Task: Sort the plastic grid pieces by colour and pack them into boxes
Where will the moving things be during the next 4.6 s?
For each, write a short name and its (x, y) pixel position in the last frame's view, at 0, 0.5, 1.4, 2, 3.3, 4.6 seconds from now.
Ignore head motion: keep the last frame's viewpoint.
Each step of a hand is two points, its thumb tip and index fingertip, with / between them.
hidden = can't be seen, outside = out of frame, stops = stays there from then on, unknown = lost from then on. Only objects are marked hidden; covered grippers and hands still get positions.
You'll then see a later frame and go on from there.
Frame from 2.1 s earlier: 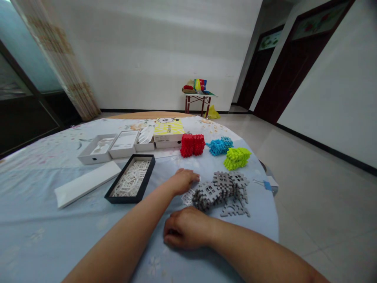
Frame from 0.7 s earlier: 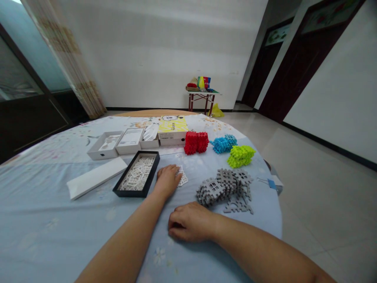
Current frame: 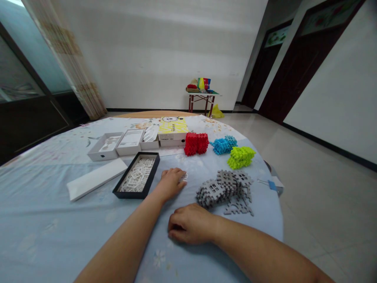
bunch of white grid pieces: (183, 178) (182, 182) (178, 188) hidden hidden hidden
bunch of white grid pieces: hidden hidden hidden hidden (169, 183) (181, 178)
left hand: (185, 183)/(187, 174) (186, 192)/(186, 178) (182, 192)/(181, 185) (176, 179)/(179, 177) (159, 167)/(158, 162) (179, 182)/(178, 180)

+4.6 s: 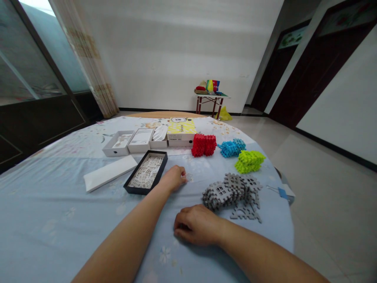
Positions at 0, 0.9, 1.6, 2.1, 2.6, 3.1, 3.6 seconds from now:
black shallow box: (147, 173) (147, 173) (147, 173) (141, 179) (140, 194) (132, 197) (137, 193)
bunch of white grid pieces: (187, 178) (173, 166) hidden hidden hidden hidden hidden
left hand: (185, 181)/(184, 179) (176, 170)/(172, 173) (148, 167)/(138, 157) (150, 188)/(136, 165) (137, 208)/(141, 170) (134, 211)/(133, 169) (134, 210)/(133, 170)
right hand: (177, 235)/(176, 231) (177, 235)/(176, 231) (177, 235)/(176, 233) (176, 233)/(175, 233) (154, 215)/(150, 211) (150, 188)/(151, 189) (130, 199)/(136, 200)

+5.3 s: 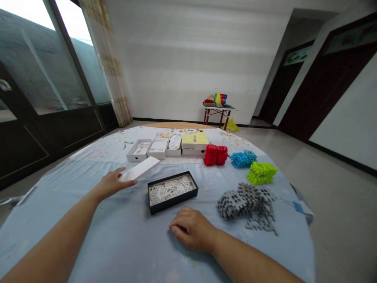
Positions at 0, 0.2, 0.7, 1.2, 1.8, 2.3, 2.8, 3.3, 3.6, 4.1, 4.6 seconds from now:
flat white lid insert: (138, 170) (165, 170) (172, 185) (174, 184) (171, 186) (170, 187) (171, 186) stops
left hand: (138, 179)/(128, 167) (158, 187)/(150, 166) (166, 202)/(162, 177) (166, 205)/(164, 177) (158, 182)/(156, 173) (158, 180)/(158, 175) (166, 191)/(158, 175) (168, 195)/(159, 175) (168, 195)/(159, 175) (164, 204)/(161, 180) (165, 203)/(161, 179)
right hand: (173, 231)/(170, 232) (174, 230)/(169, 230) (174, 229)/(169, 229) (172, 233)/(168, 233) (186, 186)/(189, 173) (186, 187)/(188, 175) (186, 187)/(188, 175) (186, 187)/(188, 174) (185, 187)/(188, 175) (189, 185)/(190, 174) (189, 185)/(191, 174)

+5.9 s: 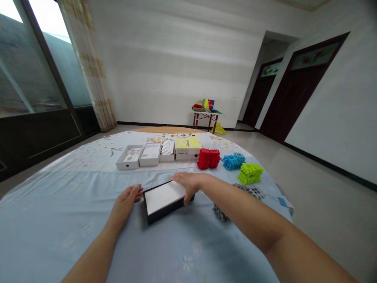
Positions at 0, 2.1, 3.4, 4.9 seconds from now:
black shallow box: (168, 204) (248, 157) stops
flat white lid insert: (166, 197) (248, 154) stops
white cardboard shoebox base: (188, 154) (188, 154) (185, 152) (153, 217)
yellow cartoon shoebox lid: (188, 144) (188, 144) (185, 142) (149, 194)
left hand: (139, 185)/(143, 187) (147, 190)/(145, 192) (147, 191)/(150, 195) (99, 186)/(122, 181)
right hand: (185, 206)/(168, 181) (244, 148)/(252, 143) (189, 154)/(185, 142) (187, 209)/(172, 189)

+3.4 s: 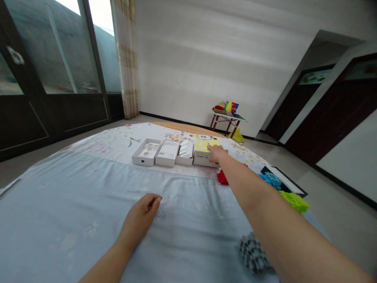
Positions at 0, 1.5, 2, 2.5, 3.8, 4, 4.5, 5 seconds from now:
white cardboard shoebox base: (206, 157) (165, 241) (168, 223) (166, 231) (175, 211) (176, 209) (182, 213) (182, 215)
yellow cartoon shoebox lid: (207, 146) (168, 213) (201, 138) (177, 154) (184, 160) stops
bunch of grey grid pieces: hidden hidden hidden hidden (271, 254) (261, 247) (263, 215) (187, 202)
left hand: (161, 199)/(162, 203) (111, 181)/(136, 179) (128, 184)/(142, 182) (132, 192)/(146, 189) unknown
right hand: (210, 161)/(207, 146) (214, 252)/(198, 216) (217, 151)/(212, 150) (203, 156)/(203, 153) outside/(250, 223) (271, 277)/(245, 227) (265, 244)/(251, 207) (192, 222)/(194, 181)

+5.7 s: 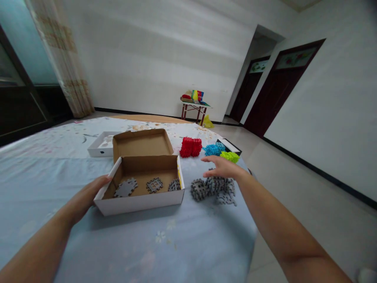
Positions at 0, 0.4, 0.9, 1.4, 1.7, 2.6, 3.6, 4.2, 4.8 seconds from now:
bunch of grey grid pieces: (216, 183) (215, 179) (208, 166) (155, 173) (139, 187) stops
bunch of grey grid pieces: hidden hidden hidden (225, 178) (225, 178) (223, 177) (163, 174) (164, 180) (164, 180)
right hand: (204, 176)/(200, 161) (218, 190)/(207, 169) (207, 177)/(199, 159) (154, 184)/(155, 154) (174, 173)/(173, 156) (225, 184)/(217, 170) (158, 179)/(157, 154) (213, 174)/(212, 162) (224, 186)/(215, 171)

